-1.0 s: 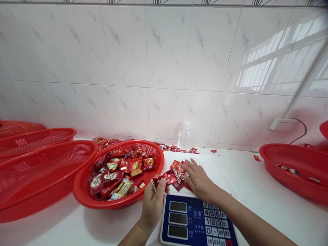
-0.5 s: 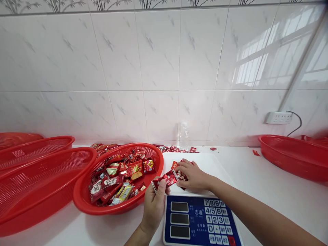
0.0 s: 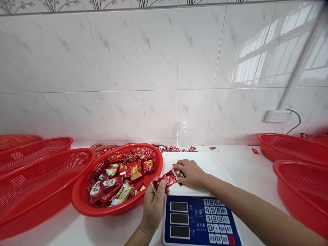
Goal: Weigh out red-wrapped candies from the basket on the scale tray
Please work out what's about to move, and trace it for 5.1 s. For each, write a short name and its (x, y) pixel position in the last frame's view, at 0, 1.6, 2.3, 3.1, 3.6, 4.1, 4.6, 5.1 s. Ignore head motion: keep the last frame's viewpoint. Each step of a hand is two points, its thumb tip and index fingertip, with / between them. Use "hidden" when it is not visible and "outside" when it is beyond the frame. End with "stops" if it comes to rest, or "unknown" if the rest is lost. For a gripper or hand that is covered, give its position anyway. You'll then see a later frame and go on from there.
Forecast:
bunch of red-wrapped candies: (179, 172) hidden hidden hidden hidden hidden hidden (297, 201)
flat red candy packet: (165, 180) (177, 188) (192, 174) stops
handful of red and orange candies: hidden hidden hidden hidden (149, 172) (149, 166) (169, 156) (186, 180)
left hand: (162, 182)/(167, 190) (178, 190)/(178, 195) (178, 192)/(176, 179) unknown
right hand: (175, 180)/(173, 170) (238, 176)/(237, 168) (199, 182)/(197, 170) (200, 204)/(196, 193) (201, 203)/(195, 193) (201, 203)/(195, 193) (200, 202)/(195, 192) (201, 200)/(195, 192)

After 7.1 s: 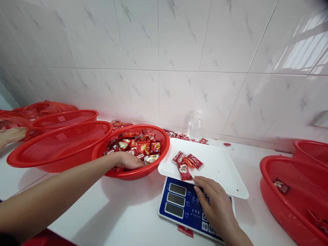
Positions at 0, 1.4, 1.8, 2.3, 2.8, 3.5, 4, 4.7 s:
handful of red and orange candies: (183, 165) (183, 165) (183, 165) hidden hidden (191, 152) stops
dark red and gold candy: hidden (202, 188) (198, 175) (198, 170) (201, 162) (180, 166) (180, 166) (187, 158)
left hand: (146, 168)/(148, 170) (204, 165)/(206, 164) (193, 160)/(190, 148) (202, 181)/(200, 158) (205, 168)/(201, 151) (192, 139)/(188, 140) (187, 162)/(185, 158) (186, 159)/(192, 148)
right hand: (197, 189)/(193, 180) (197, 191)/(203, 172) (201, 185)/(200, 169) (204, 184)/(199, 172) (203, 182)/(201, 169) (205, 183)/(202, 173) stops

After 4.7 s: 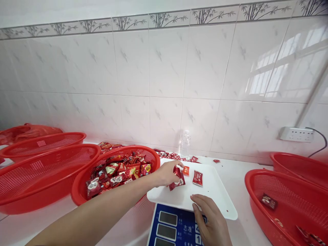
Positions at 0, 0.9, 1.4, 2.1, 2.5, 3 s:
flat red candy packet: (198, 178) (202, 180) (198, 176) (193, 186) (134, 165) hidden
handful of red and orange candies: (181, 171) (192, 188) (194, 183) (192, 190) (132, 168) (56, 181)
dark red and gold candy: (177, 180) hidden hidden (188, 196) (128, 172) hidden
left hand: (178, 182)/(183, 169) (211, 188)/(202, 174) (203, 177)/(198, 174) (197, 170)/(193, 180) (141, 148)/(139, 154) (79, 151)/(72, 155)
right hand: (196, 207)/(192, 198) (198, 210)/(193, 200) (198, 207)/(190, 198) (191, 219)/(187, 200) (194, 223)/(191, 208) (194, 223)/(189, 210)

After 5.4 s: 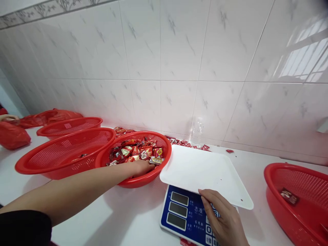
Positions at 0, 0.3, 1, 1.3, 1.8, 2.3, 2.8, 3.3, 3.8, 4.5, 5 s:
square dark red candy packet: hidden hidden (178, 163) (191, 171) stops
small red and white candy: hidden hidden (183, 158) (217, 182) (211, 177) (203, 178) stops
long dark red candy packet: hidden hidden hidden (181, 161) (182, 164) (179, 168) stops
right hand: (206, 202)/(199, 193) (205, 201)/(198, 192) (206, 200)/(199, 191) (207, 200)/(200, 190) (204, 194)/(205, 179) (202, 199)/(200, 185) (204, 202)/(200, 188) stops

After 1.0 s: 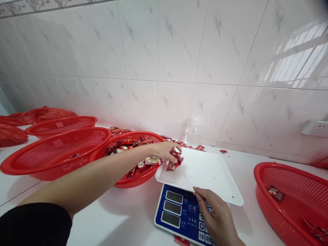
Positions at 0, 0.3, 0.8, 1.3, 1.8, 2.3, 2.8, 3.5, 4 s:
square dark red candy packet: (173, 163) (185, 170) stops
small red and white candy: (178, 159) (210, 181) (205, 177) (197, 178) stops
long dark red candy packet: hidden (176, 161) (177, 164) (175, 168) stops
left hand: (176, 163)/(181, 154) (180, 166)/(186, 157) (180, 169)/(185, 159) (150, 161)/(150, 161) (142, 178)/(144, 175) (138, 178)/(139, 175) (134, 180)/(135, 178) (133, 178)/(134, 178) (140, 158)/(146, 154)
right hand: (200, 198)/(193, 190) (201, 199)/(194, 189) (198, 193)/(200, 179) (196, 198)/(194, 184) (198, 201)/(195, 187) stops

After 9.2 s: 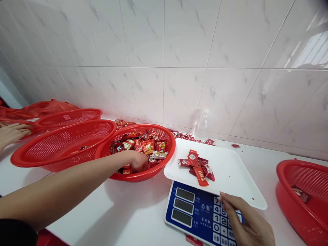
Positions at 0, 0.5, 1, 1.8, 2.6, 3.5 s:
long orange-red candy packet: (201, 176) (201, 176) (201, 176) (201, 176) (201, 176) (189, 189)
white and yellow candy packet: (159, 155) (160, 153) (161, 152) (204, 157) stops
right hand: (226, 207)/(222, 198) (226, 204)/(221, 196) (225, 209)/(219, 199) (227, 208)/(221, 198) (208, 195)/(205, 180) (196, 198)/(195, 196)

